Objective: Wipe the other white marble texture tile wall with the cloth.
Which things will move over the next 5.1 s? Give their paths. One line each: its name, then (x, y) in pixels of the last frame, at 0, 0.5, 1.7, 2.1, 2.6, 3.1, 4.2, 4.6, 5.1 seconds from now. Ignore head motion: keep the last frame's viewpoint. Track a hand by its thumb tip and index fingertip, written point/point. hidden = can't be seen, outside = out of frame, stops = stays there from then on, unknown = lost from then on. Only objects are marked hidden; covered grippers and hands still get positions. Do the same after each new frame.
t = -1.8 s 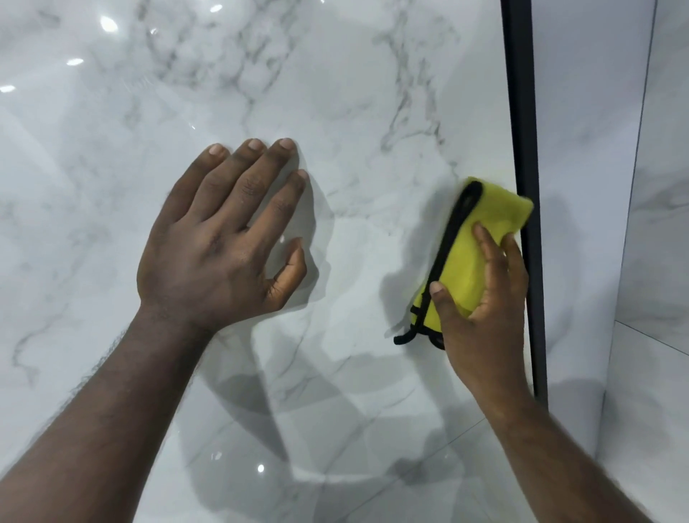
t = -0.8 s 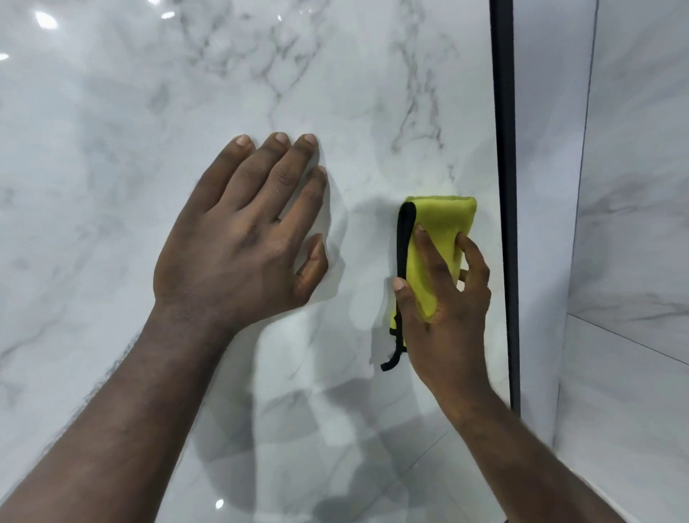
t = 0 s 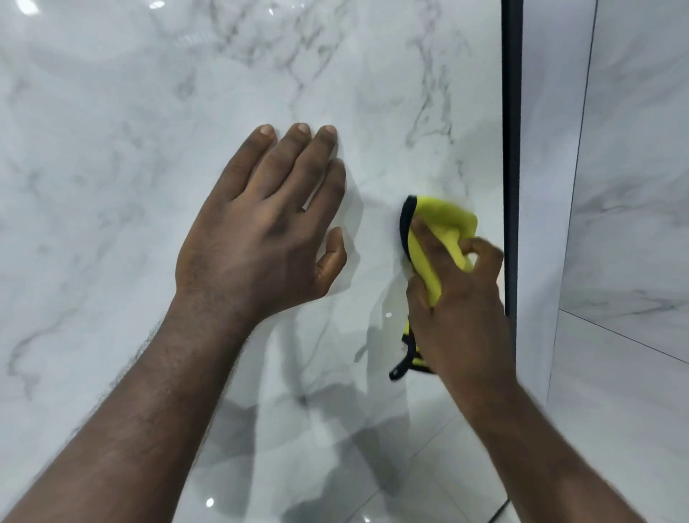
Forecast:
yellow cloth with black trim: (436, 275) (436, 289) (393, 284) (322, 387) (328, 372) (332, 340) outside outside outside
left hand: (324, 211)/(315, 151) (323, 213)/(317, 154) (120, 306)/(91, 215) (91, 356)/(57, 277) (107, 353)/(67, 275) (80, 379)/(62, 304) outside outside outside
right hand: (410, 289)/(416, 229) (409, 301)/(419, 247) (377, 272)/(411, 235) (310, 379)/(333, 326) (314, 367)/(339, 319) (310, 347)/(351, 293) outside outside outside

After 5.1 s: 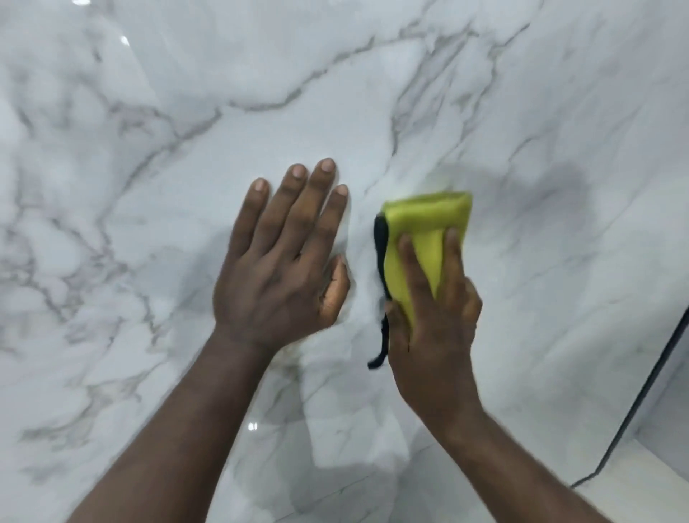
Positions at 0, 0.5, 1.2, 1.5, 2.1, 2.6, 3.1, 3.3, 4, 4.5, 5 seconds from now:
yellow cloth with black trim: (422, 267) (286, 332) (270, 332) (274, 388) (188, 367) outside outside outside outside outside outside
left hand: (327, 245)/(323, 179) (144, 355)/(116, 293) (90, 375)/(46, 324) (100, 375)/(54, 321) (39, 412)/(4, 362) outside outside outside outside outside outside
right hand: (397, 297)/(412, 238) (279, 366)/(275, 304) (254, 359)/(265, 297) (260, 403)/(271, 350) (173, 401)/(164, 343) outside outside outside outside outside outside

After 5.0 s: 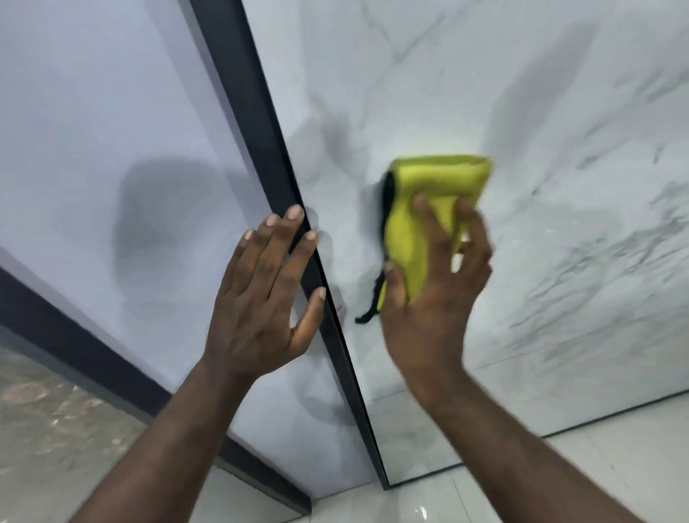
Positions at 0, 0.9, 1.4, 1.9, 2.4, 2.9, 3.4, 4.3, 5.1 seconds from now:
yellow cloth with black trim: (428, 229) (400, 316) (388, 356) (404, 364) (385, 397) (382, 398) (412, 368) (518, 249) (569, 184)
left hand: (311, 278)/(295, 227) (334, 297)/(350, 261) (338, 305)/(361, 279) (340, 304)/(360, 279) (366, 323)/(379, 312) (364, 331)/(379, 320) (363, 329)/(380, 319) (394, 243)/(400, 224) (424, 227)/(445, 189)
right hand: (394, 269)/(422, 204) (368, 335)/(402, 304) (368, 359)/(408, 337) (389, 366)/(431, 352) (373, 392)/(413, 384) (375, 391)/(416, 387) (401, 365)/(441, 363) (497, 257)/(562, 229) (550, 208)/(622, 162)

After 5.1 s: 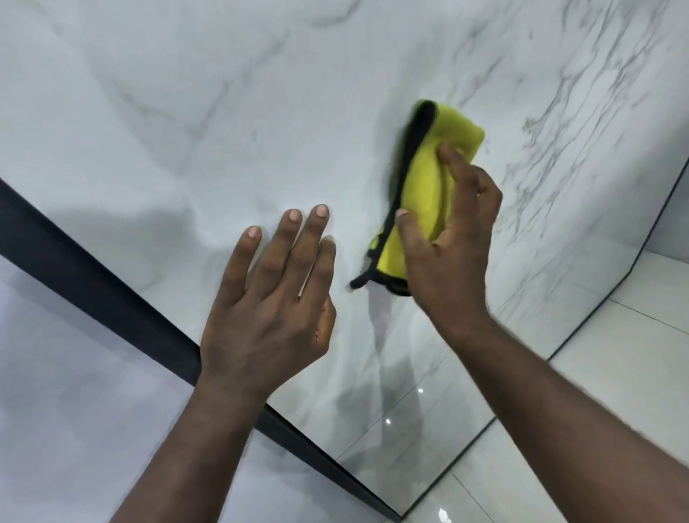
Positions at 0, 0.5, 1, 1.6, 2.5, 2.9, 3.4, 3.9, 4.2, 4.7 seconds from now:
yellow cloth with black trim: (426, 196) (434, 314) (408, 398) (424, 388) (476, 230) (487, 227) (467, 226) (448, 258) (467, 299) (474, 325)
left hand: (311, 278)/(316, 236) (331, 303)/(347, 243) (373, 320)/(379, 290) (362, 318)/(375, 296) (375, 224)/(380, 177) (376, 230)/(381, 182) (380, 235)/(384, 188) (380, 244)/(382, 197) (387, 245)/(385, 204) (429, 278)/(440, 246)
right hand: (419, 221)/(459, 166) (424, 314)/(459, 286) (405, 397)/(436, 366) (423, 377)/(452, 352) (462, 262)/(482, 192) (477, 255)/(493, 184) (461, 226)/(493, 159) (448, 270)/(472, 215) (466, 299)/(492, 261) (473, 340)/(496, 308)

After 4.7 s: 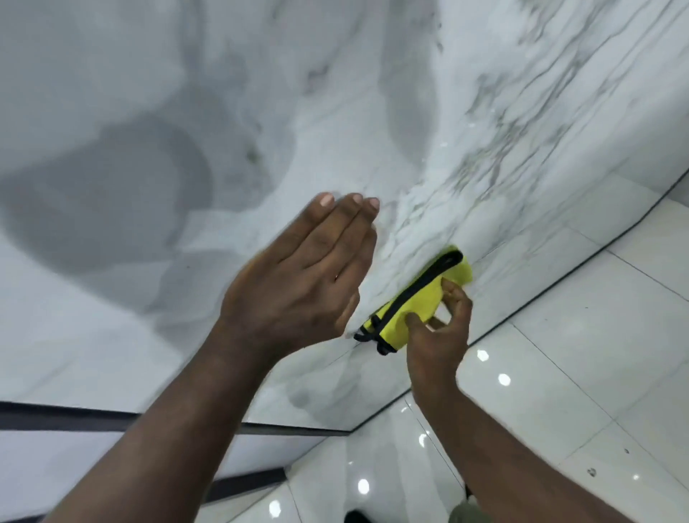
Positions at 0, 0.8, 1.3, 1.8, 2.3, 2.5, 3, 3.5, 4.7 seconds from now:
yellow cloth with black trim: (416, 301) (412, 312) (440, 295) (436, 294) (453, 153) (440, 178) (489, 22) (574, 81) (562, 151)
left hand: (337, 255)/(356, 209) (341, 260)/(363, 216) (342, 260)/(363, 219) (347, 258)/(363, 215) (313, 196)/(307, 114) (265, 154)/(248, 37) (369, 76)/outside (490, 116)/(509, 55) (485, 126)/(512, 64)
right hand: (410, 318)/(446, 283) (406, 308)/(431, 306) (433, 292)/(447, 292) (435, 288)/(447, 271) (456, 180)/(523, 94) (438, 165)/(508, 75) (486, 63)/outside (572, 123)/(641, 52) (563, 152)/(621, 106)

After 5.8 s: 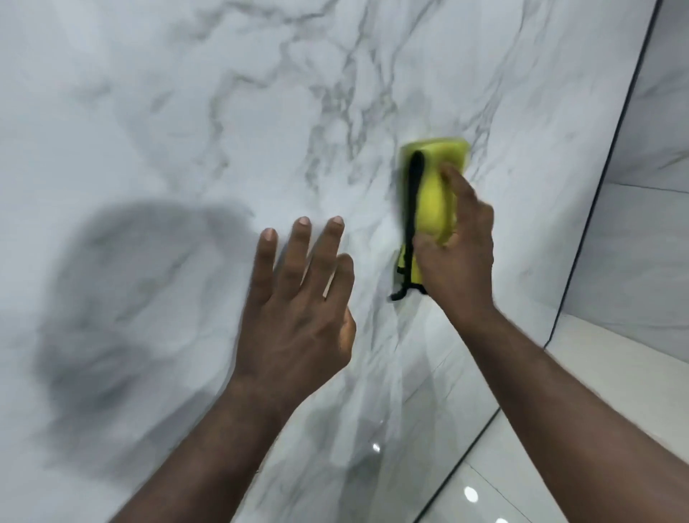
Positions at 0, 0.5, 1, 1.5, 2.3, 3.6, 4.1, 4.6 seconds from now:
yellow cloth with black trim: (430, 213) (444, 329) (435, 383) (443, 348) (456, 176) (481, 312) (485, 316) (477, 319)
left hand: (330, 293)/(329, 252) (377, 307)/(392, 271) (376, 309)/(390, 277) (378, 310)/(393, 279) (380, 228)/(376, 179) (460, 227)/(473, 197) (458, 228)/(469, 201) (465, 226)/(473, 201)
right hand: (426, 236)/(450, 166) (440, 339)/(467, 317) (432, 379)/(451, 368) (443, 336)/(465, 321) (464, 198)/(465, 112) (485, 310)/(500, 297) (489, 314)/(500, 307) (482, 312)/(495, 304)

